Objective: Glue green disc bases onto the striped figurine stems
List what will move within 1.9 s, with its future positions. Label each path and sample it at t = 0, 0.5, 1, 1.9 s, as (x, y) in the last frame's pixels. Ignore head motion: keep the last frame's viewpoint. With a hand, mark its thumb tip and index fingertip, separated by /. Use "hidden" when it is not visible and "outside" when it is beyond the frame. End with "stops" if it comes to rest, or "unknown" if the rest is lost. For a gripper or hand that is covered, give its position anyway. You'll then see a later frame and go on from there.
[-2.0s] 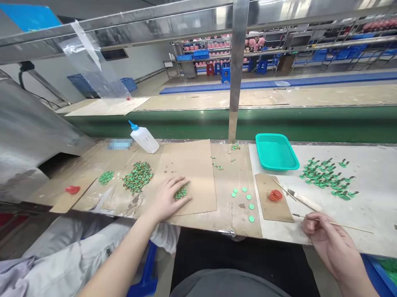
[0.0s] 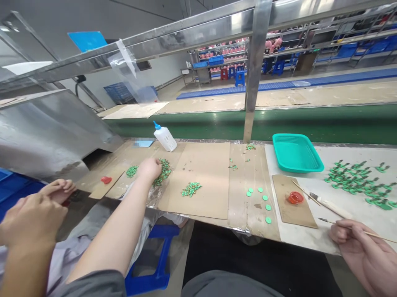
wooden stick tool with metal needle tip: (360, 231) (370, 231) (366, 226) (301, 228)
small green striped figurine: hidden (237, 196) (260, 200) (270, 209)
left hand: (167, 160)/(161, 156) (233, 192)/(229, 189) (265, 199)/(256, 200) (272, 207)/(264, 204)
right hand: (344, 222)/(336, 226) (347, 221)/(338, 220) (346, 220)/(335, 220) (273, 214)/(278, 214)

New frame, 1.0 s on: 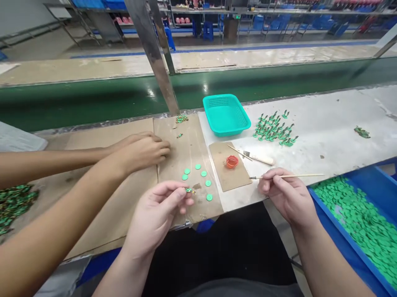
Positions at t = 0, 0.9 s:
wooden stick tool with metal needle tip: (287, 176) (236, 205)
small green striped figurine: (189, 191) (202, 197)
left hand: (192, 189)/(188, 190) (202, 196)/(197, 192)
right hand: (272, 176)/(264, 178) (205, 204)/(210, 202)

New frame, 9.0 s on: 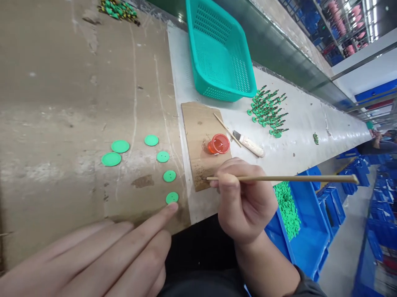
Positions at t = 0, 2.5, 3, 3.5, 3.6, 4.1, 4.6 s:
wooden stick tool with metal needle tip: (267, 178) hidden hidden (252, 175) (244, 177) (247, 170) (246, 171)
small green striped figurine: hidden hidden hidden (158, 202) (163, 202) (167, 203) (167, 202)

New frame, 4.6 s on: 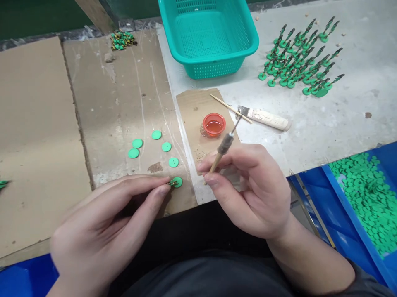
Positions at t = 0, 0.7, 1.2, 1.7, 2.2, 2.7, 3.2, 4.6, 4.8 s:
wooden stick tool with metal needle tip: (223, 148) (189, 167) (162, 137) (147, 142) (152, 137) (123, 164) (183, 140) (246, 131) (274, 142)
left hand: (162, 190)/(167, 183) (165, 196)/(175, 189) (167, 193)/(177, 187) (165, 193)/(174, 184) (168, 192)/(175, 184) (168, 190)/(174, 182) (168, 190)/(177, 180) (169, 189)/(175, 186) (167, 188)/(173, 182)
right hand: (206, 179)/(206, 171) (203, 189)/(199, 189) (179, 179)/(173, 178) (177, 180)/(164, 188) (176, 174)/(176, 182) (173, 180)/(163, 186) (185, 180)/(172, 180) (199, 170)/(199, 181) (215, 181)/(224, 194)

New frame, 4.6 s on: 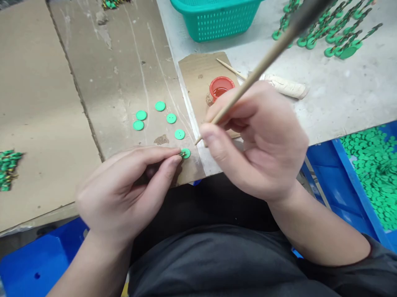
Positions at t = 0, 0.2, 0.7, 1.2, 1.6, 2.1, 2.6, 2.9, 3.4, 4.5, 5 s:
wooden stick tool with metal needle tip: (264, 66) (299, 74) (288, 89) (258, 84) (260, 90) (255, 103) (220, 113) (212, 113) (167, 115) (246, 129) (247, 130)
small green striped figurine: (182, 153) (181, 153) (181, 157) (179, 154) (176, 159) (182, 160) (187, 159) (187, 163) hidden hidden hidden
green disc base: (185, 153) (185, 153) (185, 153) (186, 160) (182, 167) (184, 161) (189, 163) (189, 165) hidden hidden hidden
left hand: (175, 159)/(181, 153) (173, 158)/(178, 150) (172, 159)/(177, 156) (170, 147)/(170, 149) (176, 152)/(174, 159) (177, 161)/(178, 165) (181, 160)/(184, 160) (179, 161)/(181, 162) (177, 161)/(181, 165) unknown
right hand: (206, 127)/(207, 136) (224, 136)/(235, 149) (221, 143)/(224, 152) (217, 138)/(224, 143) (217, 142)/(222, 145) (211, 147)/(215, 152) (186, 164)/(188, 169) (186, 161)/(183, 174) (180, 160)/(178, 172) (219, 153)/(231, 160) (214, 158)/(227, 162)

